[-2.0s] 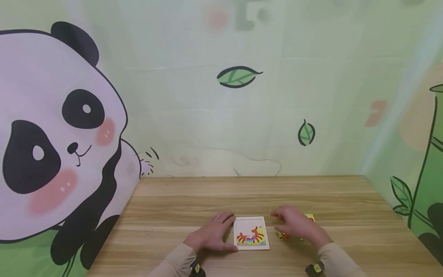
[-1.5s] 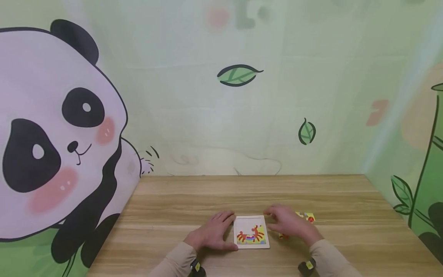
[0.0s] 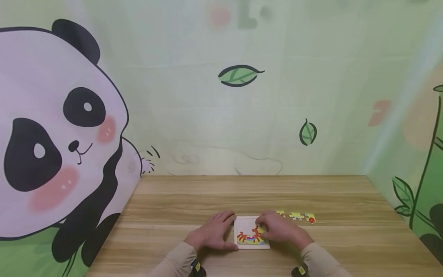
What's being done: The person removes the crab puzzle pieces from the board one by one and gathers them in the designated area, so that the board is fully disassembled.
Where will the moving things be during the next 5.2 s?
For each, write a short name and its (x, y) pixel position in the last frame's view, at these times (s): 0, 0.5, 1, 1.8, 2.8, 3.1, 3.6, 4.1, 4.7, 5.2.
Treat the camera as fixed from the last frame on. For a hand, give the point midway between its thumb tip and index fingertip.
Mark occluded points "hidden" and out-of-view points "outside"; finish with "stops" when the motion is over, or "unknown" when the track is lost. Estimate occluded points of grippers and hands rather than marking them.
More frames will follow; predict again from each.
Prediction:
yellow puzzle piece with crab claw: (260, 230) (260, 230) (259, 230) (259, 229) (261, 227) (261, 226) (265, 223) (270, 222) (277, 220) (284, 219)
right hand: (253, 222) (252, 223) (251, 224) (251, 224) (251, 220) (253, 219) (257, 218) (262, 216) (269, 215) (275, 215)

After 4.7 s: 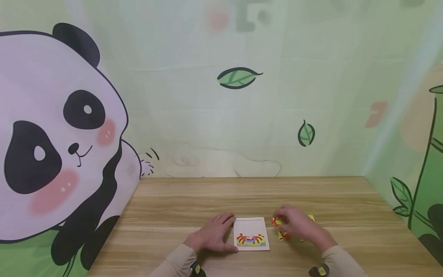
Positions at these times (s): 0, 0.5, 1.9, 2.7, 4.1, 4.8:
yellow puzzle piece with crab claw: (276, 222) (283, 220) (310, 230) (316, 234) (315, 235) hidden
right hand: (268, 216) (275, 216) (299, 224) (304, 228) (307, 228) (297, 221)

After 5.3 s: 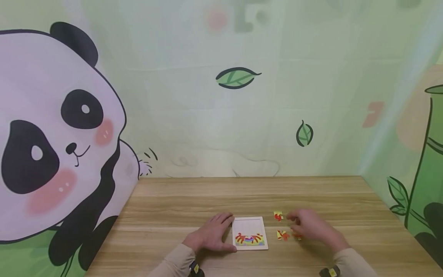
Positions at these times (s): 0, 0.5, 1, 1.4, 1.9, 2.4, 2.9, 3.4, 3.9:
right hand: (281, 217) (269, 215) (258, 214) (252, 216) (246, 221) (240, 224) (237, 228) stops

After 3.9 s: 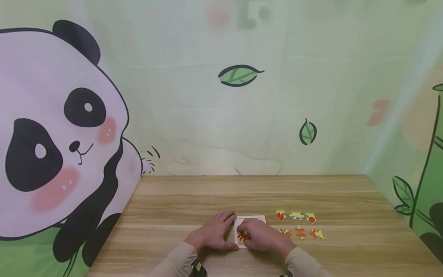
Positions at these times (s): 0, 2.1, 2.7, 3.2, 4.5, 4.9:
puzzle piece with red crab legs: (242, 238) (243, 238) (243, 235) (247, 232) (263, 228) (269, 230)
right hand: (238, 229) (236, 231) (237, 228) (240, 226) (255, 223) (261, 224)

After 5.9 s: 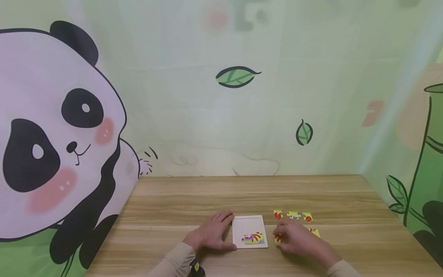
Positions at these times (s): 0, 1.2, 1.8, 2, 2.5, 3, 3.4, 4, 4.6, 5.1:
puzzle piece with red crab legs: (278, 239) (284, 249) stops
right hand: (269, 232) (274, 242) (274, 243) (273, 243) (272, 240) (263, 229) (255, 225) (246, 225) (245, 229) (246, 231)

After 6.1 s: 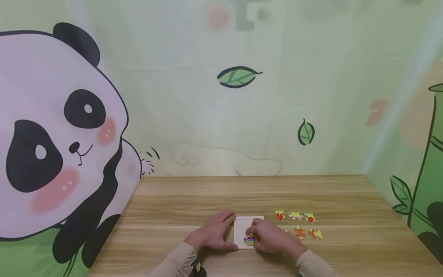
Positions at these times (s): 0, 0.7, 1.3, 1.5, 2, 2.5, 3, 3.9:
puzzle piece with purple stripes: (250, 240) (250, 238) (252, 236) (255, 234) (261, 233) (271, 232) (280, 233) (293, 239)
right hand: (246, 231) (245, 231) (247, 229) (249, 227) (254, 226) (262, 225) (271, 227) (283, 233)

